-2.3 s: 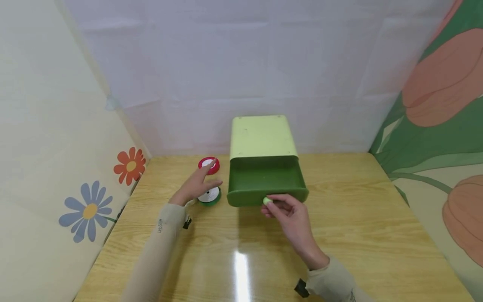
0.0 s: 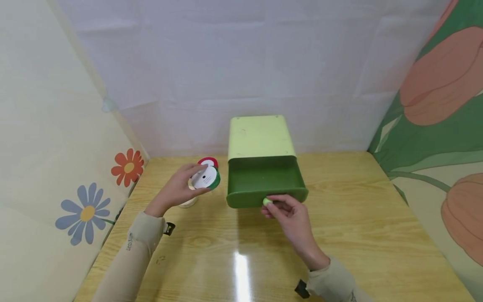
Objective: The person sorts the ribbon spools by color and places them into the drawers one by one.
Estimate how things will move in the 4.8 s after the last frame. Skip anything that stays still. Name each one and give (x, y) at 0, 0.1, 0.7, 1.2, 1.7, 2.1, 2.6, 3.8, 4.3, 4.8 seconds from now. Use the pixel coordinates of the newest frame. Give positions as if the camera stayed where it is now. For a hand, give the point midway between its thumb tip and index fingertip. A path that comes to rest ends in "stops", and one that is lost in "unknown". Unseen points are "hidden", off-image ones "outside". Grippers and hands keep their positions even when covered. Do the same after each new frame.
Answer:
green ribbon spool: (206, 178) (208, 177) (212, 173) (227, 173) (242, 172) (247, 172) (245, 176) stops
left hand: (201, 179) (202, 178) (207, 173) (221, 173) (236, 174) (242, 174) (245, 175) (232, 135) (231, 132) (233, 137)

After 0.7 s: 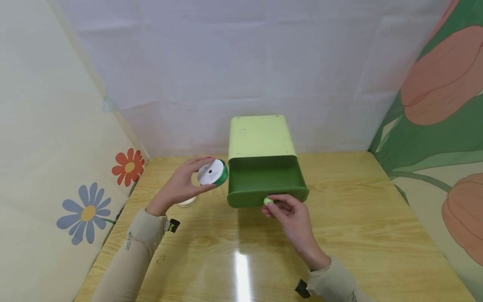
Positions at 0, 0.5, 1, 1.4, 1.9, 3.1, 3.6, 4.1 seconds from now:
green ribbon spool: (213, 173) (227, 173) (242, 172) (247, 172) (245, 177) stops
left hand: (208, 173) (221, 173) (236, 174) (242, 174) (245, 175) (233, 135) (232, 132) (233, 137)

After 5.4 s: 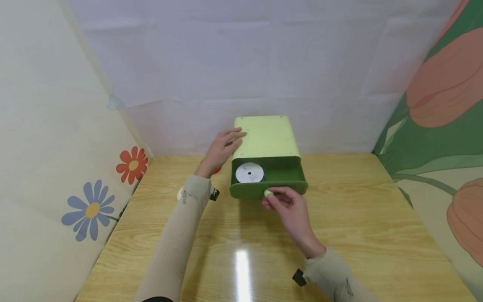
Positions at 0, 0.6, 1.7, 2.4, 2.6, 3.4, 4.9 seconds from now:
green top drawer: (269, 190) (269, 181) (266, 167) stops
right hand: (260, 193) (259, 184) (257, 170) (256, 167) (257, 167) (257, 167) (258, 183)

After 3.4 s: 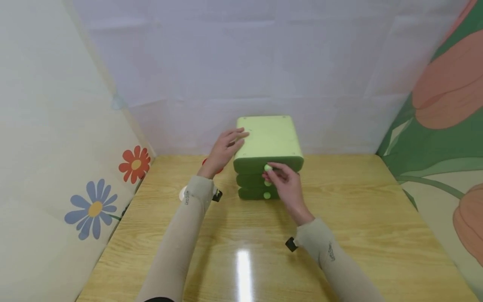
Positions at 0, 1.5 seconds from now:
right hand: (259, 167) (259, 184)

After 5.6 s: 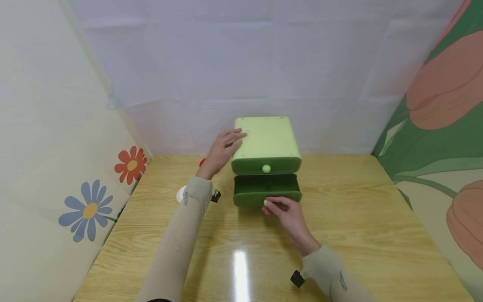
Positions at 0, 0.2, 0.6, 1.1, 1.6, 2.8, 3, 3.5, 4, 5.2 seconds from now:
green middle drawer: (267, 199) (267, 201) (268, 206) (268, 212) (269, 216) stops
cream ribbon spool: (183, 195) (183, 195) (183, 195) (183, 195) (183, 195) (183, 195) (183, 195) (183, 195) (189, 194) (216, 194)
left hand: (236, 138) (236, 137) (236, 138) (236, 138) (236, 137) (226, 137) (214, 150) (191, 190) (188, 195) (216, 195)
right hand: (258, 202) (258, 205) (258, 209) (259, 215) (259, 219) (259, 224) stops

